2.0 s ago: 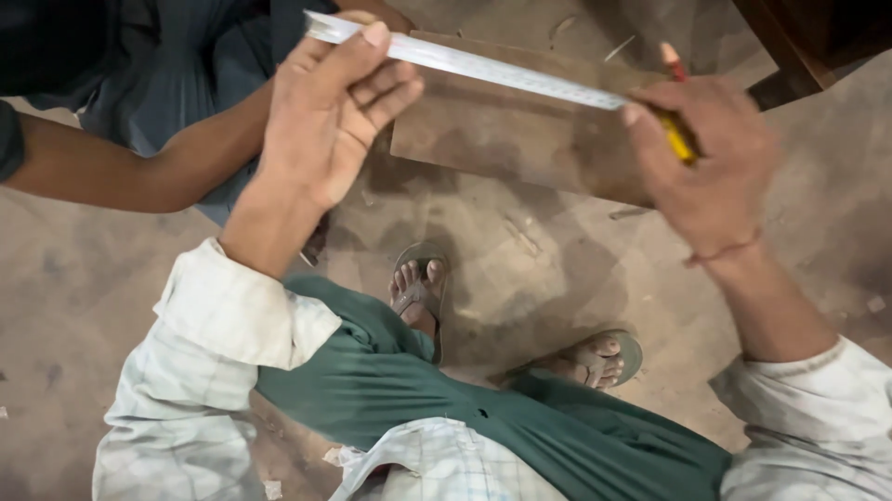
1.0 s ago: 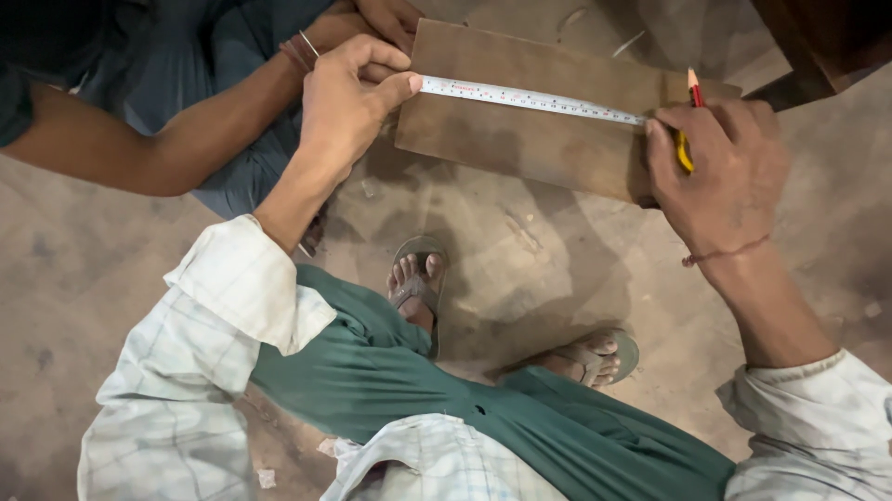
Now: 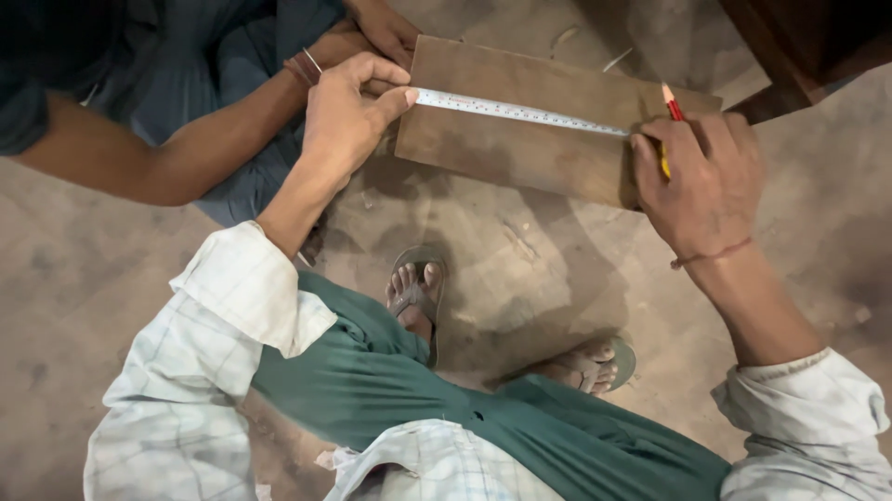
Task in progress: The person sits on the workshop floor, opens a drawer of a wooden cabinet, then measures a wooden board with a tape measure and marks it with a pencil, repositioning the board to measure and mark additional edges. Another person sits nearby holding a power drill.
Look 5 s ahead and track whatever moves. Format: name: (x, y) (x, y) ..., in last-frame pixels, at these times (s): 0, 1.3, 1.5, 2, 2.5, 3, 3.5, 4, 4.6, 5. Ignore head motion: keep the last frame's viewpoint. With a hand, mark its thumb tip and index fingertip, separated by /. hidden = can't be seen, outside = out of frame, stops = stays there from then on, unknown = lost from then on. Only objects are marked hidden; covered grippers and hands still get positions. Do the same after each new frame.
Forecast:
yellow tape measure: (663, 160) (507, 180) (511, 171) (491, 165) (425, 118) (345, 88) (374, 141) (416, 193) (646, 51) outside
red pencil: (673, 106) (574, 103) (603, 93) (711, 59) (647, 58) (731, 43) (687, 74) (715, 194) outside outside
brown wooden drawer: (546, 124) (546, 124) (546, 124) (546, 124) (546, 124) (546, 124) (537, 145) (578, 228) (808, 350) (834, 371)
left hand: (411, 96)/(403, 81) (536, 207)/(548, 121) (535, 190)/(542, 116) (525, 170)/(519, 137) (472, 113)/(473, 93) (384, 79)/(372, 57) (411, 116)/(412, 110) (469, 163)/(459, 163) (700, 8)/(711, 2) outside
right hand: (643, 143)/(651, 139) (542, 149)/(551, 136) (566, 144)/(579, 138) (654, 108)/(660, 108) (612, 116)/(614, 76) (660, 87)/(698, 37) (645, 107)/(655, 86) (683, 224)/(681, 204) outside outside

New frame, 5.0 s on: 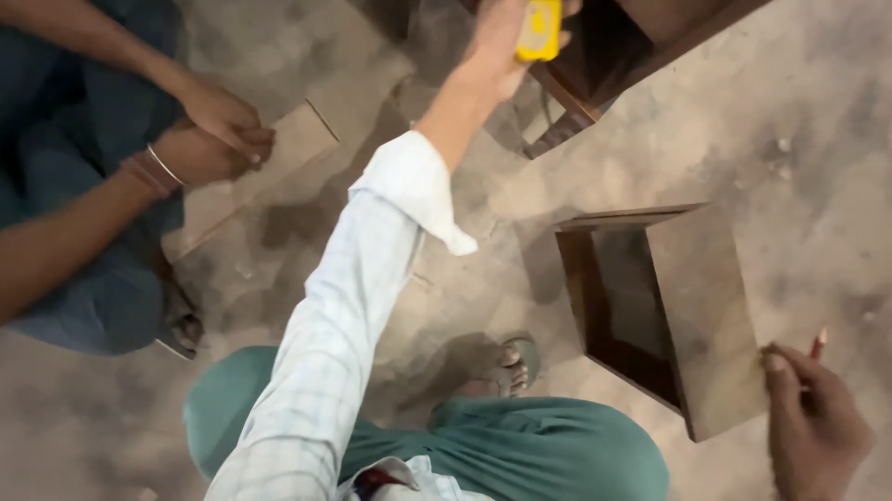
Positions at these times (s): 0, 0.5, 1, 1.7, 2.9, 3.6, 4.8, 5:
yellow tape measure: (538, 28) (569, 6) (525, 35) (385, 100) (287, 196) hidden (386, 155) (392, 168)
red pencil: (817, 348) (556, 282) (603, 237) (551, 14) (406, 282) (375, 260) (436, 111) (437, 128)
brown wooden drawer: (662, 313) (608, 290) stops
brown wooden drawer: (676, 19) outside (621, 36) (427, 60) (352, 222) (409, 206) (399, 202) (399, 202)
left hand: outside outside outside/(524, 6) (391, 38)/(422, 35) (353, 153)/(325, 183) (447, 164)/(395, 139) (390, 170)/(412, 166) (395, 186)/(424, 183)
right hand: (774, 370)/(779, 363) (533, 296)/(530, 283) (557, 254)/(560, 245) (478, 102)/(504, 58) (368, 278)/(369, 270) (352, 296)/(351, 288) (409, 176)/(426, 142) (412, 195)/(430, 168)

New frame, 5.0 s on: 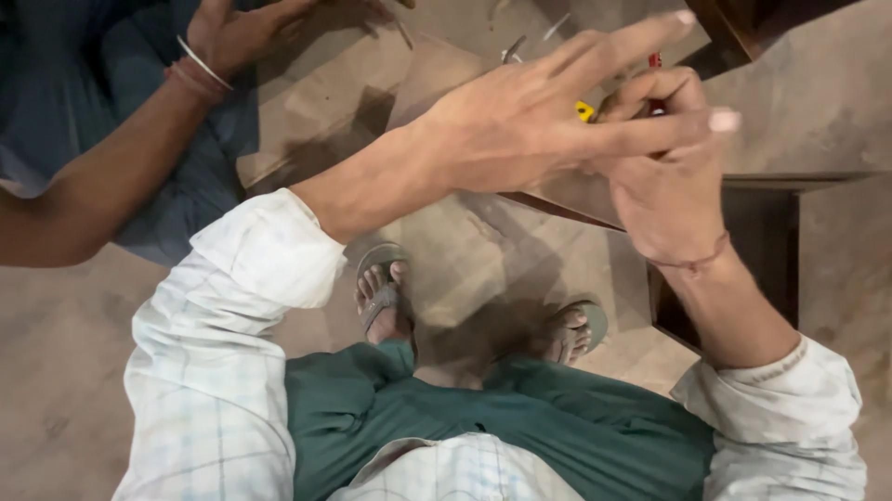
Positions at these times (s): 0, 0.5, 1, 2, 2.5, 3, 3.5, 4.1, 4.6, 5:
yellow tape measure: (585, 111) (366, 18) (337, 44) (375, 79) (375, 77) (372, 75) (346, 45) (269, 178) (278, 229) (274, 306)
red pencil: (655, 64) (691, 131) (714, 172) (713, 171) (713, 170) (711, 169) (707, 171) (700, 175) (494, 241) (369, 266)
left hand: (570, 134)/(670, 133) (401, 69)/(400, 33) (353, 62)/(349, 29) (369, 101)/(379, 77) (370, 105)/(378, 81) (366, 103)/(378, 81) (364, 73)/(371, 47) (294, 167)/(286, 151) (297, 227)/(288, 214) (308, 310)/(306, 289)
right hand: (596, 146)/(629, 114) (739, 180)/(759, 166) (683, 199)/(700, 197) (693, 201)/(707, 198) (693, 204)/(709, 197) (690, 203)/(705, 198) (745, 203)/(732, 190) (632, 208)/(647, 186) (461, 239)/(450, 232) (365, 281)/(341, 256)

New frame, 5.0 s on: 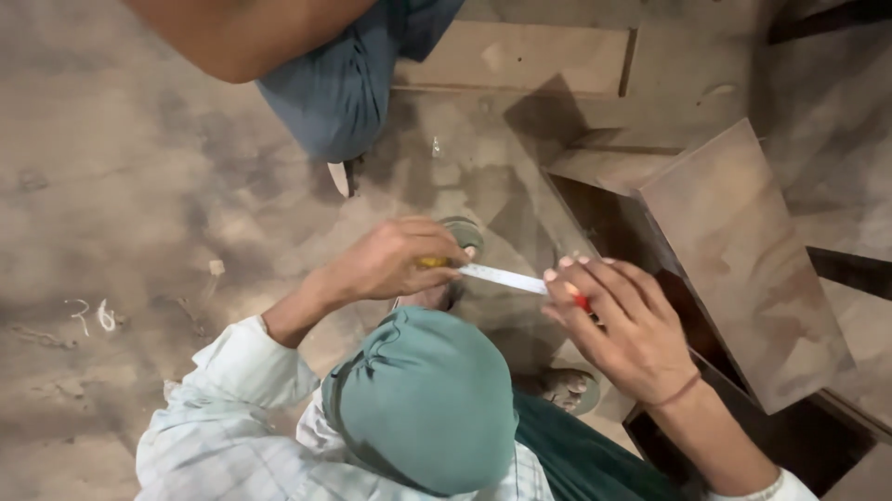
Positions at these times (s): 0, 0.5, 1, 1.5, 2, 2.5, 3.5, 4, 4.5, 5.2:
yellow tape measure: (433, 260) (364, 216) (420, 160) (458, 65) (458, 60) (460, 59) (461, 61) (461, 60) (461, 62) (456, 53)
red pencil: (580, 299) (694, 320) (818, 262) (794, 251) (787, 250) (787, 250) (788, 249) (788, 250) (788, 250) (780, 249)
left hand: (449, 278)/(460, 257) (382, 226)/(392, 203) (434, 166)/(440, 148) (465, 74)/(475, 59) (470, 62)/(479, 50) (466, 60)/(479, 51) (469, 61)/(477, 53) (466, 60)/(479, 54) (471, 63)/(479, 54) (463, 71)/(469, 57)
right hand: (558, 306)/(560, 273) (640, 299)/(644, 282) (726, 257)/(747, 242) (706, 247)/(725, 231) (703, 251)/(722, 237) (703, 250)/(719, 232) (698, 246)/(720, 232) (695, 241)/(719, 232) (699, 245)/(717, 231) (694, 238)/(718, 221)

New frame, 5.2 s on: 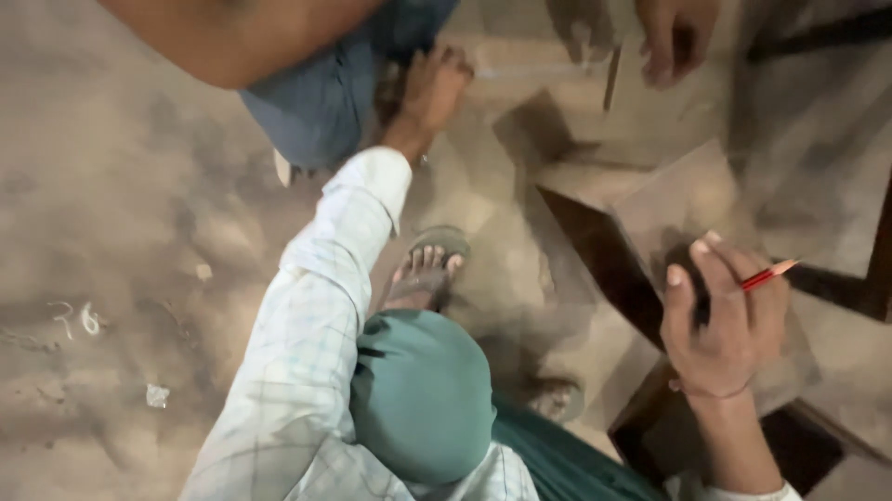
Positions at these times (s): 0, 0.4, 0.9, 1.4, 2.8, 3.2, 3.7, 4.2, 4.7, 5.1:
yellow tape measure: (452, 71) (408, 212) (379, 280) (352, 343) hidden (444, 238) (434, 256) (420, 283) (397, 327) (489, 442)
red pencil: (761, 277) (759, 242) (767, 263) (648, 276) (698, 255) (703, 247) (701, 248) (698, 252) (724, 314) (665, 486)
left hand: (458, 88)/(464, 75) (426, 214)/(429, 206) (393, 295)/(395, 274) (354, 356)/(356, 324) (418, 295)/(426, 285) (457, 241)/(443, 207) (497, 168)/(480, 109) (451, 301)/(467, 291) (415, 341)/(433, 306) (512, 441)/(556, 432)
right hand: (680, 263)/(702, 247) (681, 256)/(703, 239) (687, 271)/(706, 255) (639, 319)/(616, 281) (630, 272)/(648, 256) (633, 265)/(648, 254) (634, 264)/(647, 251) (636, 269)/(651, 251) (660, 335)/(682, 321) outside

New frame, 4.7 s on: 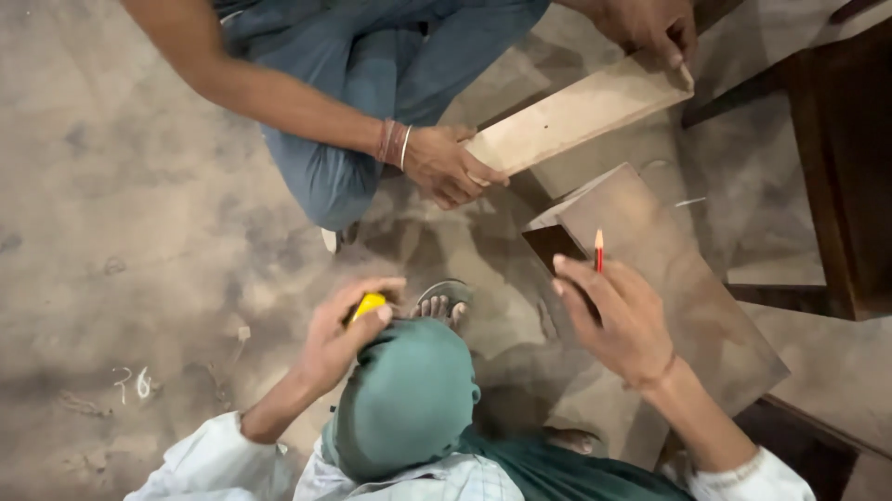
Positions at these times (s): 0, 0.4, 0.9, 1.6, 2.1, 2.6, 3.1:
yellow tape measure: (369, 306) (418, 350) (426, 349) (475, 354) (479, 392) stops
red pencil: (598, 255) (620, 451) (656, 443) (660, 447) (661, 453) (658, 448) (657, 442)
left hand: (382, 315)/(399, 292) (441, 357)/(466, 336) (447, 350)/(471, 334) (477, 396)/(513, 390) (473, 445)/(510, 428) (468, 446)/(506, 430) (482, 440)/(510, 431)
right hand: (563, 284)/(564, 261) (605, 497)/(610, 468) (619, 488)/(628, 467) (624, 495)/(631, 477) (625, 499)/(630, 482) (624, 490)/(625, 465) (627, 484)/(627, 460)

